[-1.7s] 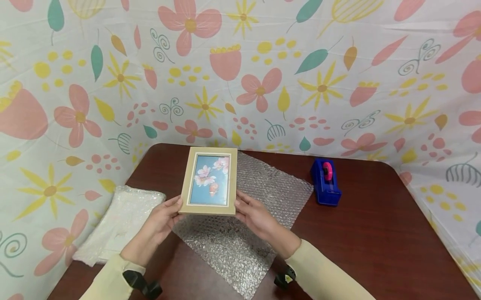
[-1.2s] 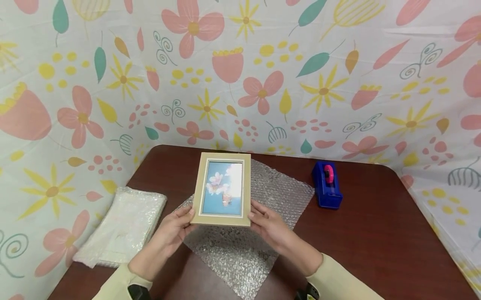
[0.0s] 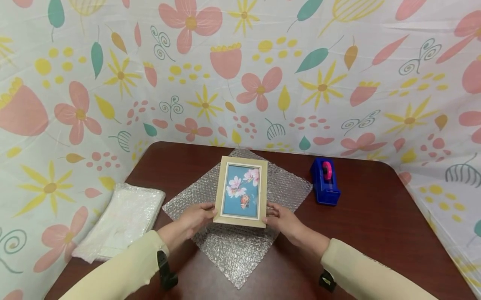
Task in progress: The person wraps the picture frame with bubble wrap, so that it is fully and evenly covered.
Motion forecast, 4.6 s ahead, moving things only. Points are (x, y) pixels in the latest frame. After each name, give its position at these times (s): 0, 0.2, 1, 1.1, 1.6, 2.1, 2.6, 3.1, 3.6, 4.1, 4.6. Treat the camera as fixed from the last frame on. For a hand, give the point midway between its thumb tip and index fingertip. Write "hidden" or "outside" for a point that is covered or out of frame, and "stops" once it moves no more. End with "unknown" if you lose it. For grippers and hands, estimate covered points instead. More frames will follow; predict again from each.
wooden picture frame with flower print: (242, 192) (242, 185) (238, 195) (238, 195) (239, 200) stops
left hand: (226, 208) (226, 202) (223, 208) (223, 209) (225, 215) (225, 220) (224, 219) (223, 218) (223, 210) (227, 209) (229, 213)
right hand: (272, 211) (272, 205) (265, 211) (265, 212) (267, 215) (265, 219) (265, 221) (266, 221) (267, 217) (267, 219) (260, 256)

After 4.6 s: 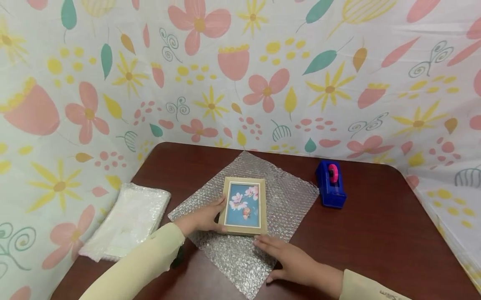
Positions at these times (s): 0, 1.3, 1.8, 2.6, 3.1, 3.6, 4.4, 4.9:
clear bubble wrap sheet: (245, 217) (244, 208) stops
left hand: (234, 214) (235, 212) (228, 206) (227, 208) (232, 206) (235, 209) (257, 220) (259, 219)
right hand: (266, 258) (262, 234) (261, 217) (262, 217) (260, 211) (261, 215) (264, 215) (270, 196)

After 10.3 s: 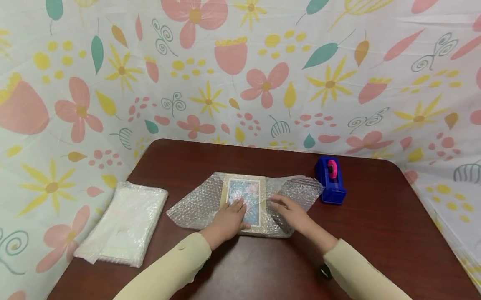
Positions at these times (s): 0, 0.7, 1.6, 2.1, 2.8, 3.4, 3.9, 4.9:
clear bubble wrap sheet: (244, 204) (244, 204) (245, 205) (243, 204) (236, 205) (232, 204) stops
right hand: (279, 201) (312, 208) (309, 195) (293, 183) (282, 180) (255, 192) (248, 197) (252, 200)

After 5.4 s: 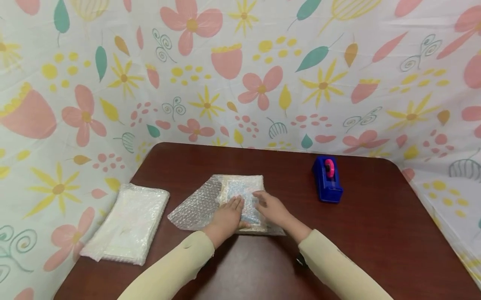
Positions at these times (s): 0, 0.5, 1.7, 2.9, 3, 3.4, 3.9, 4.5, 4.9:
left hand: (254, 213) (255, 213) (256, 212) (256, 215) (256, 215) (255, 214) (255, 215) (227, 235) (226, 230)
right hand: (261, 200) (279, 222) (270, 223) (254, 198) (252, 199) (249, 201) stops

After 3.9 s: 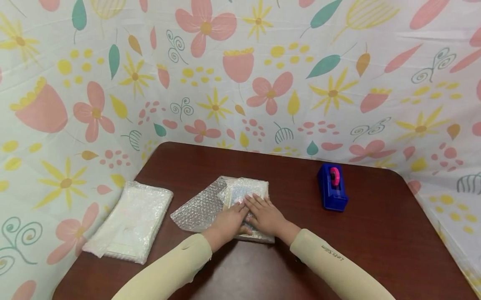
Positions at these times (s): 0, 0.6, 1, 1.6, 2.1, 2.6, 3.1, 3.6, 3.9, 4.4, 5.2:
clear bubble wrap sheet: (232, 208) (232, 208) (233, 208) (240, 208) (247, 208) stops
left hand: (259, 220) (229, 239) (229, 233) (221, 214) (241, 214) (250, 220) (258, 229) (261, 232) (259, 233) (244, 202) (245, 187)

